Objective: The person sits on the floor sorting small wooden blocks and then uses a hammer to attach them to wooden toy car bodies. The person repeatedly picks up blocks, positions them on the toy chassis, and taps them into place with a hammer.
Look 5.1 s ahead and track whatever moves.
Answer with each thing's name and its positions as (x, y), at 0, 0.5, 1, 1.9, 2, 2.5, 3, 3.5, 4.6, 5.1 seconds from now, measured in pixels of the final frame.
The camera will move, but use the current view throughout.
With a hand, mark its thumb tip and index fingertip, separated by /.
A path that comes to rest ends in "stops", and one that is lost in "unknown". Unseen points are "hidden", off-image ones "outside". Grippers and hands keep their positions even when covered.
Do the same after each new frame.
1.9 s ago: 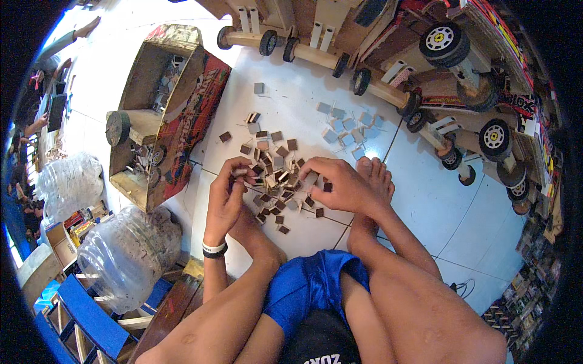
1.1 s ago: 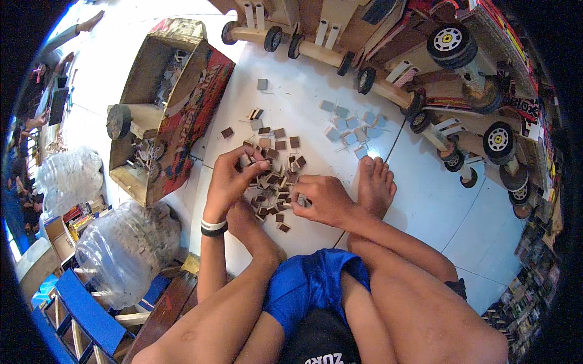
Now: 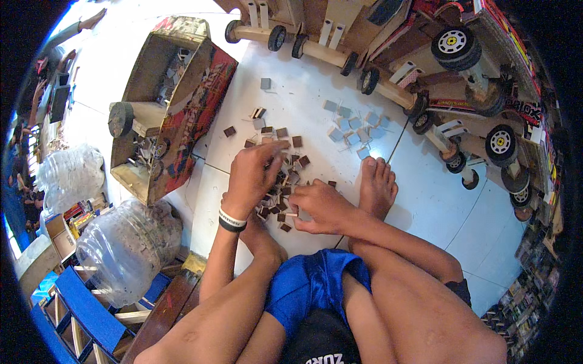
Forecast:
handful of grey wooden blocks: (302, 214) (332, 192) hidden hidden hidden (304, 164) (327, 168) (364, 134) (344, 128) (344, 128)
left hand: (280, 157)/(283, 147) (280, 146)/(280, 139) (257, 186)/(252, 176) (253, 183)/(252, 175) (252, 182)/(251, 173) (259, 178)/(258, 177) (241, 159)/(263, 161) (311, 122)/(328, 112) (246, 154)/(251, 139) (240, 168)/(245, 156)
right hand: (298, 218)/(297, 209) (327, 195)/(331, 192) (298, 159)/(303, 148) (300, 160)/(301, 155) (299, 160)/(300, 153) (305, 171)/(307, 156) (318, 159)/(313, 167) (373, 141)/(369, 126) (364, 114)/(363, 90) (356, 121)/(357, 111)

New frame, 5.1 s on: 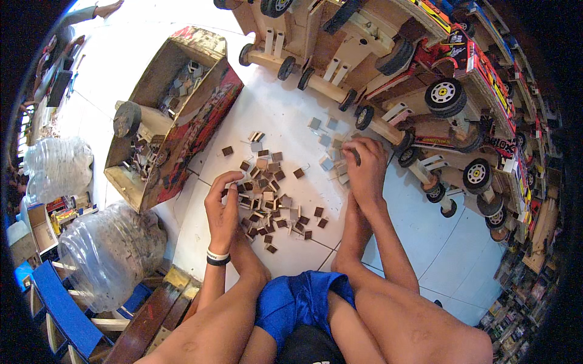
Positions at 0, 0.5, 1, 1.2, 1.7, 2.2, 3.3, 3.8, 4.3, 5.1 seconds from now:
large bunch of brown wooden blocks: (263, 191) (263, 191) (263, 191) (263, 191) (263, 191) (263, 191) (261, 196) (254, 198) (252, 193) (174, 69)
left hand: (234, 187)/(240, 176) (235, 190)/(242, 180) (300, 135)/(311, 120) (300, 130)/(309, 117) (298, 131)/(297, 123) (292, 138)/(293, 118) (261, 253)/(255, 196) (279, 219)/(242, 170) (270, 201)/(248, 161) (175, 85)/(171, 55)
right hand: (346, 152)/(348, 144) (358, 159)/(359, 151) (350, 150)/(352, 140) (344, 145)/(345, 135) (336, 140)/(336, 130) (339, 152)/(348, 136) (257, 152)/(247, 141) (258, 169)/(255, 169) (255, 162)/(250, 169) (178, 47)/(180, 58)

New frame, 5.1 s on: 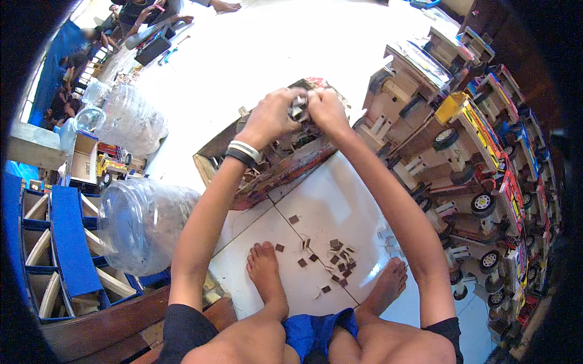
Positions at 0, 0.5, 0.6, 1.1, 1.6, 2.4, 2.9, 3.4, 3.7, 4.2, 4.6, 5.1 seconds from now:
large bunch of brown wooden blocks: (299, 107) (294, 127) stops
small bunch of brown wooden blocks: (335, 260) (335, 260) (332, 254) (320, 252) (328, 245) (332, 241) (327, 229) (325, 222) (327, 221) (323, 216) (298, 140) (289, 129)
left hand: (297, 122)/(302, 95) (285, 227)/(277, 211) (292, 236)/(282, 212) (301, 252)/(296, 209) (322, 269)/(327, 221) (330, 260)/(331, 225) (332, 243)/(332, 213) (328, 230)/(333, 213) (331, 229)/(338, 210) (332, 223)/(331, 207) (319, 140)/(308, 126) (285, 108)/(284, 104)
right hand: (309, 91)/(304, 100) (325, 270)/(312, 242) (332, 300)/(312, 283) (321, 257)/(326, 228) (324, 254)/(333, 228) (340, 252)/(349, 221) (334, 231)/(337, 210) (341, 233)/(340, 214) (344, 230)/(339, 215) (349, 232)/(344, 223) (336, 231)/(340, 214) (302, 236)/(305, 228)

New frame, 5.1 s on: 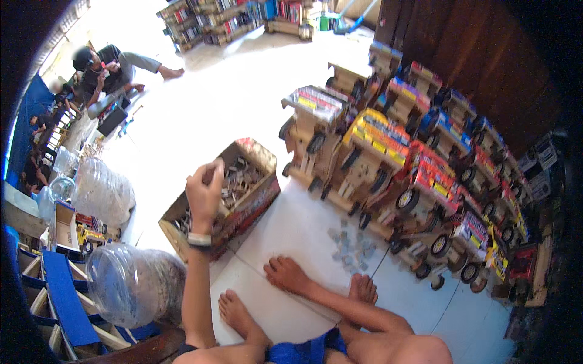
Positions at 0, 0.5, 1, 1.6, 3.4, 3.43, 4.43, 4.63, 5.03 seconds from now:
small grey square block with nail: hidden hidden hidden hidden (438, 218) (446, 215) (504, 239) (505, 242) (505, 250)
few brown wooden blocks: (277, 262) (277, 259) (238, 231) hidden hidden hidden hidden hidden hidden
left hand: (221, 170)/(221, 167) (256, 260)/(267, 260) (228, 211)/(241, 221) (214, 172)/(214, 172) (445, 216)/(437, 213) (452, 210)/(443, 209) (509, 239)/(503, 234) (510, 240)/(505, 240) (509, 250)/(504, 249)
right hand: (268, 276)/(268, 268) (267, 265)/(272, 257) (310, 256)/(305, 250) (383, 335)/(390, 330) outside outside outside stops

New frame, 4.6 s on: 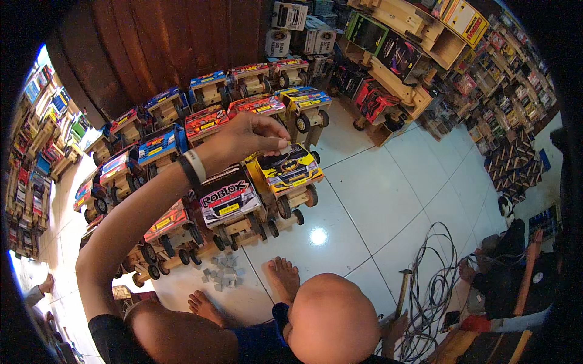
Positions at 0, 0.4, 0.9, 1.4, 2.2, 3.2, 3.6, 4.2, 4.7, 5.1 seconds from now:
wooden-handled hammer: (402, 298) (400, 301) (401, 304) (406, 285) (401, 212) (347, 200) (344, 198) (368, 182) (372, 171) (347, 168)
small grey square block with nail: (286, 148) (304, 144) (308, 146) (309, 147) (307, 149) hidden hidden (306, 146) stops
left hand: (286, 143)/(285, 145) (307, 141)/(305, 142) (309, 144)/(306, 146) (307, 143)/(305, 146) (307, 145)/(305, 146) (306, 144)/(306, 144) (305, 144)/(306, 144) (289, 146)/(291, 131) (206, 281)/(203, 271) (199, 267)/(194, 262)
right hand: (388, 303)/(395, 303) (389, 303)/(396, 303) (389, 306)/(396, 305) (393, 307)/(401, 305) (397, 260)/(406, 242) (375, 261)/(376, 226) (379, 260)/(377, 224) (382, 249)/(390, 220) (373, 232)/(387, 205) (352, 233)/(365, 205)

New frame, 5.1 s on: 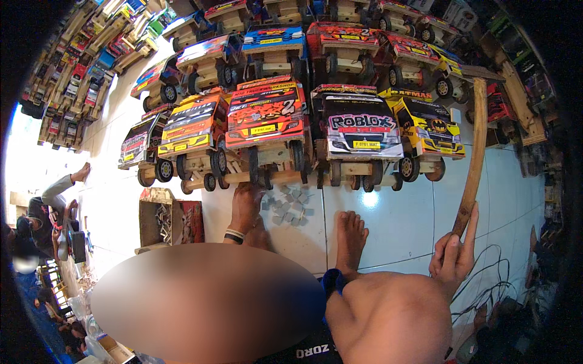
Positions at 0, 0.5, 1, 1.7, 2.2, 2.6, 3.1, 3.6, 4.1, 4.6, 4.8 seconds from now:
wooden-handled hammer: (476, 161) (465, 160) (458, 166) (456, 177) (458, 188) (449, 179) (415, 183) (412, 185) (414, 187) (425, 177) (413, 184)
small grey square block with nail: hidden (262, 203) (263, 215) (373, 103) (392, 106) (389, 111) hidden hidden hidden hidden hidden
left hand: (262, 191)/(259, 183) (265, 202)/(268, 193) (264, 219)/(269, 209) (369, 115)/(372, 99) (397, 102)/(389, 98) (392, 107)/(385, 104) (388, 104)/(386, 103) (382, 105)/(387, 102) (391, 108)/(384, 104) (389, 108)/(384, 106) (393, 106)/(390, 105)
right hand: (456, 231)/(473, 207) (449, 228)/(464, 202) (442, 231)/(455, 205) (440, 243)/(455, 215) (440, 253)/(454, 227) (434, 256)/(449, 226) (421, 267)/(435, 233) (420, 267)/(434, 234) (425, 274)/(437, 240) (429, 275)/(441, 244) (429, 273)/(442, 240)

